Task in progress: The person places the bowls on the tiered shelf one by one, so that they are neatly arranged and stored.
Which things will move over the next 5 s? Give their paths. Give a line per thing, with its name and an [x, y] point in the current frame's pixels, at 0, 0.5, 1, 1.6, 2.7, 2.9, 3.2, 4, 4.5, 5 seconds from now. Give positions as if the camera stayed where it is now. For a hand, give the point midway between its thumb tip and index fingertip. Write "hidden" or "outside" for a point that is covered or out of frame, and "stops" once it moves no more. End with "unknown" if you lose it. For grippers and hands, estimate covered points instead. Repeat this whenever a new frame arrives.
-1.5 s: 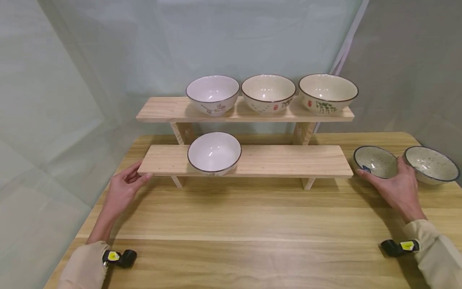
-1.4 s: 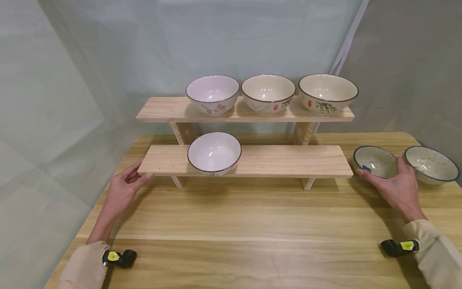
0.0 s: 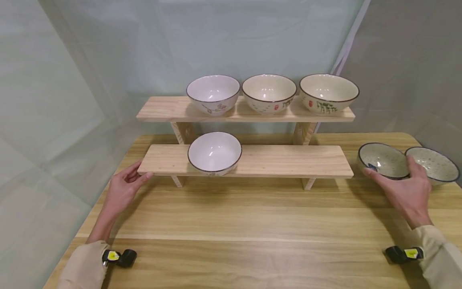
speckled blue-rimmed bowl with fish design: [384, 162] [388, 160] [387, 159] [378, 156] [346, 156] [341, 156] [334, 156] [313, 156] [300, 156] [291, 155]
right hand: [384, 164] [389, 161] [388, 161] [379, 157] [345, 159] [340, 159] [334, 159] [312, 158] [299, 158] [289, 156]

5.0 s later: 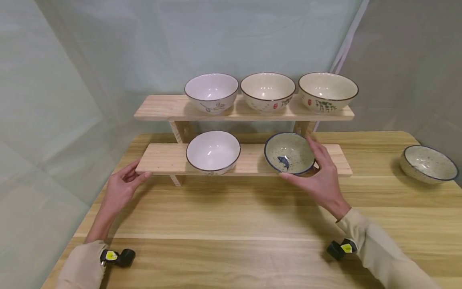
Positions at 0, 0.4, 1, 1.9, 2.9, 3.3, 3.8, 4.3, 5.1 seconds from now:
speckled blue-rimmed bowl with fish design: [289, 154] [284, 154] [277, 153] [272, 151] stops
right hand: [288, 155] [283, 155] [276, 154] [271, 152] [271, 150] [278, 151] [291, 153] [314, 155] [341, 158]

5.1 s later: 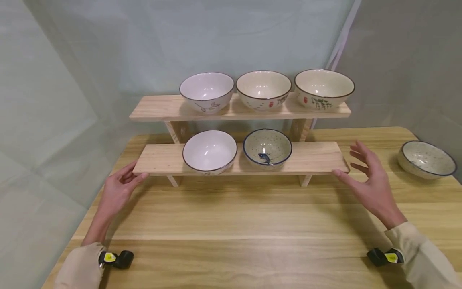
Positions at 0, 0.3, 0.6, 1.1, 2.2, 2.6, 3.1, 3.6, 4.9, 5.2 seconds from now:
right hand: [338, 155] [345, 156] [356, 157] [374, 160] [410, 167] [418, 167] [424, 165] [431, 165] [439, 160] [439, 155]

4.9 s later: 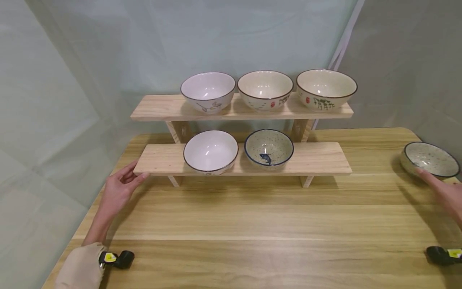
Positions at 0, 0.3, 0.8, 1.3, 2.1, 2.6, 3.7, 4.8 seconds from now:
right hand: [442, 161] [442, 156] [436, 154] [436, 153] [433, 155] [432, 156] [437, 164] [432, 159]

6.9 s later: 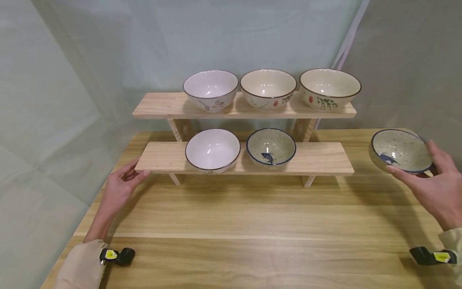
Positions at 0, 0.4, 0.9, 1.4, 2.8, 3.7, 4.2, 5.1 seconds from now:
speckled blue-rimmed bowl with fish design: [401, 152] [397, 151] [388, 149] [380, 150] [346, 151] [337, 149] [333, 150] hidden
right hand: [407, 154] [402, 152] [392, 151] [383, 152] [347, 154] [339, 151] [334, 152] unknown

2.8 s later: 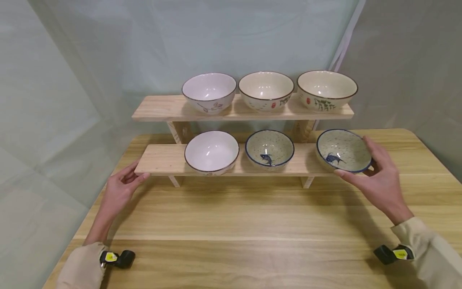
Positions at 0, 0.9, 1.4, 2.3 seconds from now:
speckled blue-rimmed bowl with fish design: [344, 152] [335, 150] [331, 151] hidden
right hand: [345, 154] [336, 152] [332, 152] unknown

